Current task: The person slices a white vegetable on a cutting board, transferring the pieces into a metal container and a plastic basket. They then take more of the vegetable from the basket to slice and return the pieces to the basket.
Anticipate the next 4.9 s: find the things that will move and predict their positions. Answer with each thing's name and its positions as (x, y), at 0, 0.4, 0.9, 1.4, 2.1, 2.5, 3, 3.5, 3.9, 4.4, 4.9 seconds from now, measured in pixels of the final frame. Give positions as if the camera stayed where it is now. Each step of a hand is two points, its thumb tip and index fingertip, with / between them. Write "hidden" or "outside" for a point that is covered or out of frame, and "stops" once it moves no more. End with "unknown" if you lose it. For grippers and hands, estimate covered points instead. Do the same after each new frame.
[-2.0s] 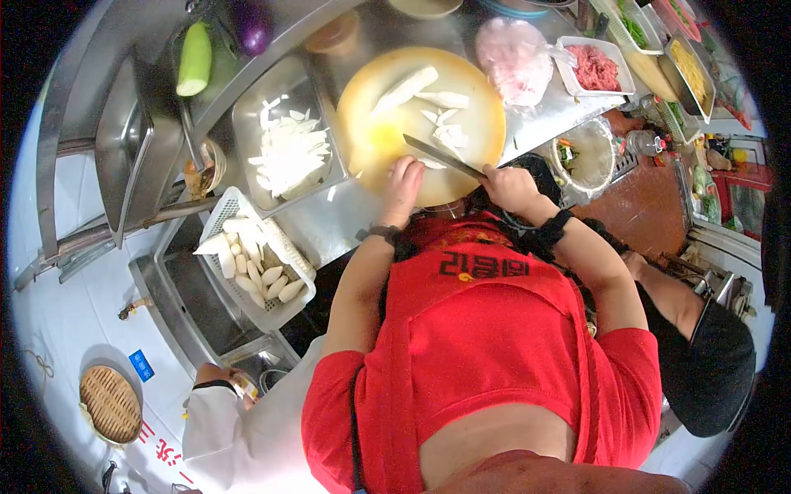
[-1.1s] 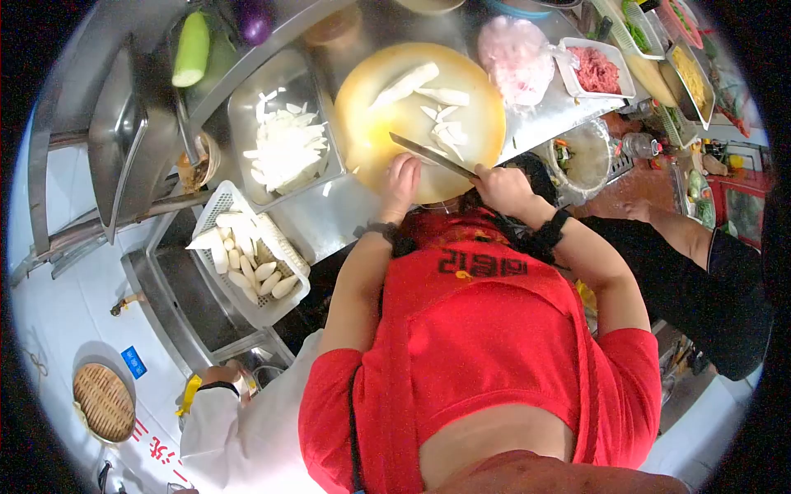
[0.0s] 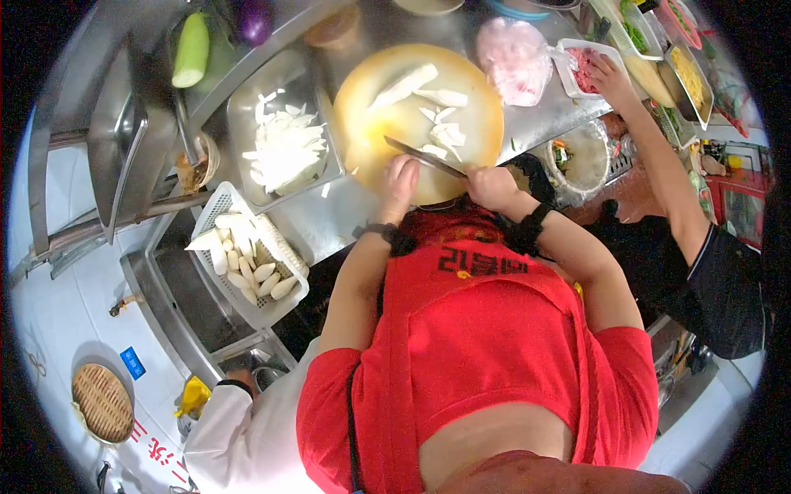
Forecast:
steel cleaver: (426, 157) (435, 159) (436, 160) (431, 158) (420, 157) (429, 155) (480, 150) (488, 158) (498, 149) (462, 181) (383, 118)
bunch of white vegetable slices: (444, 133) (444, 133) (444, 133) (444, 133) (444, 133) (444, 133) (444, 133) (441, 128) (448, 137) (433, 143) (268, 130)
left hand: (418, 168)/(416, 164) (417, 168)/(415, 163) (417, 168)/(415, 163) (416, 168)/(415, 162) (418, 168)/(416, 163) (424, 166)/(422, 161) (444, 143)/(445, 135) (435, 137)/(434, 129) (451, 141)/(444, 119) (445, 141)/(427, 120) (275, 116)/(259, 115)
right hand: (470, 184)/(476, 177) (476, 186)/(484, 182) (476, 185)/(487, 181) (471, 183)/(474, 175) (464, 182)/(470, 179) (468, 179)/(472, 172) (496, 173)/(499, 151) (535, 186)/(533, 166) (524, 186)/(517, 186) (475, 195)/(473, 201) (434, 155)/(432, 158)

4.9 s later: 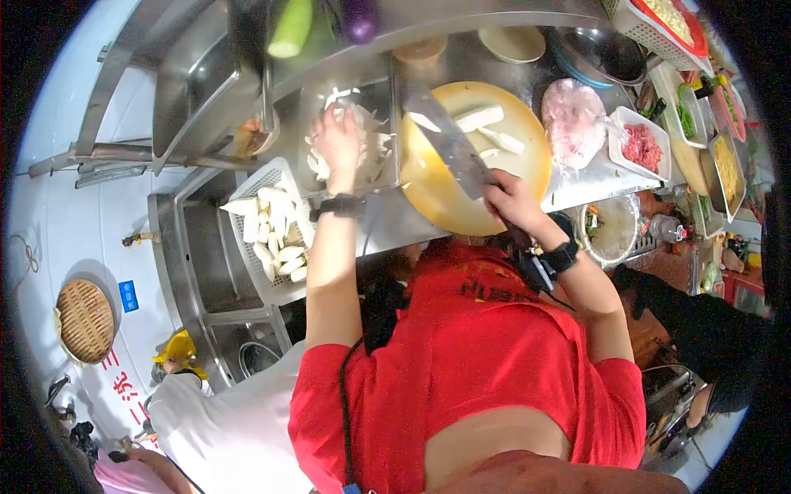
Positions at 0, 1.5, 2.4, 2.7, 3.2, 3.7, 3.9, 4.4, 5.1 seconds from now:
steel cleaver: (450, 144) (545, 180) (498, 196) (487, 189) (468, 179) (500, 188) (503, 187) (489, 189) (478, 184)
bunch of white vegetable slices: (339, 123) (354, 110) stops
tapered white vegetable piece: (503, 141) (451, 169) (460, 179) (460, 178) (459, 179) (469, 180) (473, 191) stops
left hand: (351, 112)/(336, 106) (480, 185)/(480, 160) (464, 194)/(464, 187) (463, 193)/(463, 187) (461, 194)/(461, 189) (465, 189)/(465, 182) (469, 200)/(470, 190) stops
right hand: (486, 191)/(483, 193) (553, 228)/(546, 225) (529, 233)/(531, 224) (522, 225)/(526, 218) (498, 211)/(505, 207) (528, 222)/(535, 217) (531, 222)/(537, 217) (519, 222)/(527, 220) (509, 217)/(517, 216)

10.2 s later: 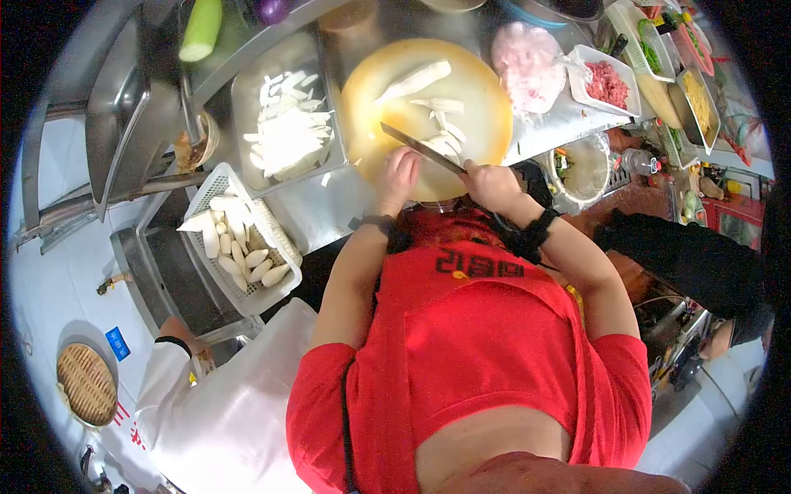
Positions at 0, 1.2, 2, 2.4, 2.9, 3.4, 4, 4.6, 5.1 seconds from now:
steel cleaver: (423, 148) (432, 154) (450, 160) (445, 170) (455, 140) (436, 145) (434, 146) (428, 146) (443, 151)
halved white vegetable piece: (441, 105) (441, 105) (441, 105) (443, 103) (426, 156) stops
left hand: (418, 160)/(416, 157) (417, 160)/(416, 157) (413, 101)/(409, 93) (428, 109)/(432, 93) (412, 163)/(417, 149) (420, 162)/(418, 158) stops
right hand: (468, 178)/(471, 173) (468, 183)/(478, 178) (491, 188)/(498, 181) (478, 195)/(488, 189) (490, 172)/(498, 168) (473, 176)/(484, 173) (470, 173)/(480, 169) (468, 176)/(476, 171) (481, 176)/(481, 172)

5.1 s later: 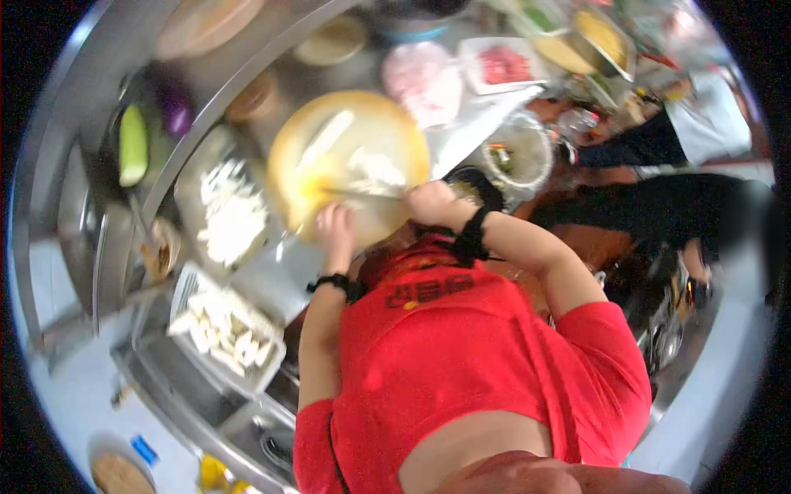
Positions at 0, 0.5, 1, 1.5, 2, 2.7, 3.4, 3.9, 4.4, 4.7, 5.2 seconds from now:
steel cleaver: (368, 194) (375, 181) (375, 187) (368, 191) (357, 196) (351, 197) (358, 198) (361, 195) (354, 199) (345, 197) (395, 183)
left hand: (351, 212)/(347, 209) (335, 206)/(334, 196) (348, 210)/(344, 202) (350, 211)/(348, 208) (349, 210)/(346, 207) (349, 210)/(346, 207) (350, 210)/(346, 206) (349, 209)/(346, 206) (350, 209)/(347, 206) (350, 210)/(346, 207) (359, 186)/(357, 180)
right hand: (410, 203)/(410, 199) (419, 205)/(420, 198) (419, 205)/(420, 201) (408, 205)/(418, 198) (398, 209)/(409, 201) (392, 210)/(403, 203) (397, 209)/(408, 202) (400, 211)/(411, 204) (395, 213)/(404, 205) (386, 211)/(395, 204) (417, 197)/(415, 181)

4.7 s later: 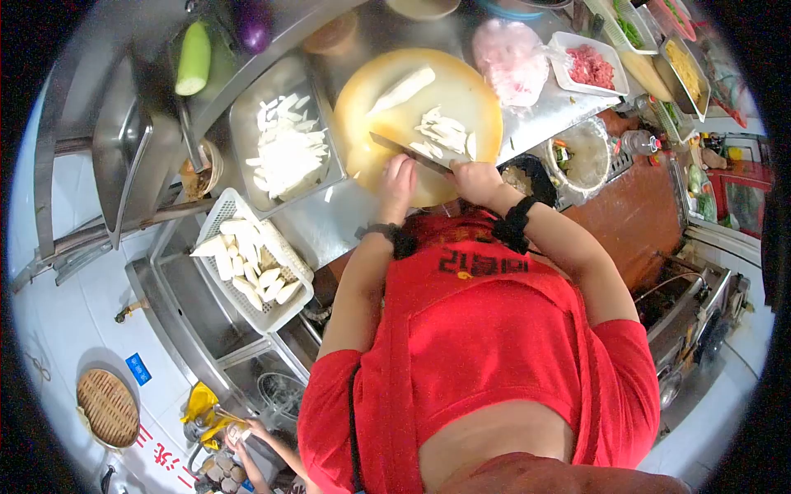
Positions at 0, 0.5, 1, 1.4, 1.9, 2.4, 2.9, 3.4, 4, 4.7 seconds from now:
steel cleaver: (412, 153) (469, 151) (480, 155) (490, 143) (421, 145) (339, 121) (476, 128) stops
bunch of white vegetable slices: (444, 133) (444, 133) (439, 128) (449, 134) (392, 119) (291, 136) stops
peeled white vegetable stalk: hidden hidden hidden hidden hidden hidden hidden (240, 201) (407, 110) (408, 116)
left hand: (414, 167)/(412, 163) (434, 145)/(433, 138) (421, 143)/(413, 128) (458, 142)/(435, 116) (404, 119)/(380, 103) (295, 140)/(280, 133) (231, 256)/(217, 258) (243, 221)/(224, 213) (384, 147)/(381, 118) (273, 245)/(262, 239)
right hand: (451, 177)/(461, 172) (488, 171)/(490, 154) (528, 186)/(532, 167) (508, 176)/(501, 176) (443, 173)/(441, 175) (387, 150)/(384, 147) (506, 166)/(508, 158) (499, 169)/(505, 161) stops

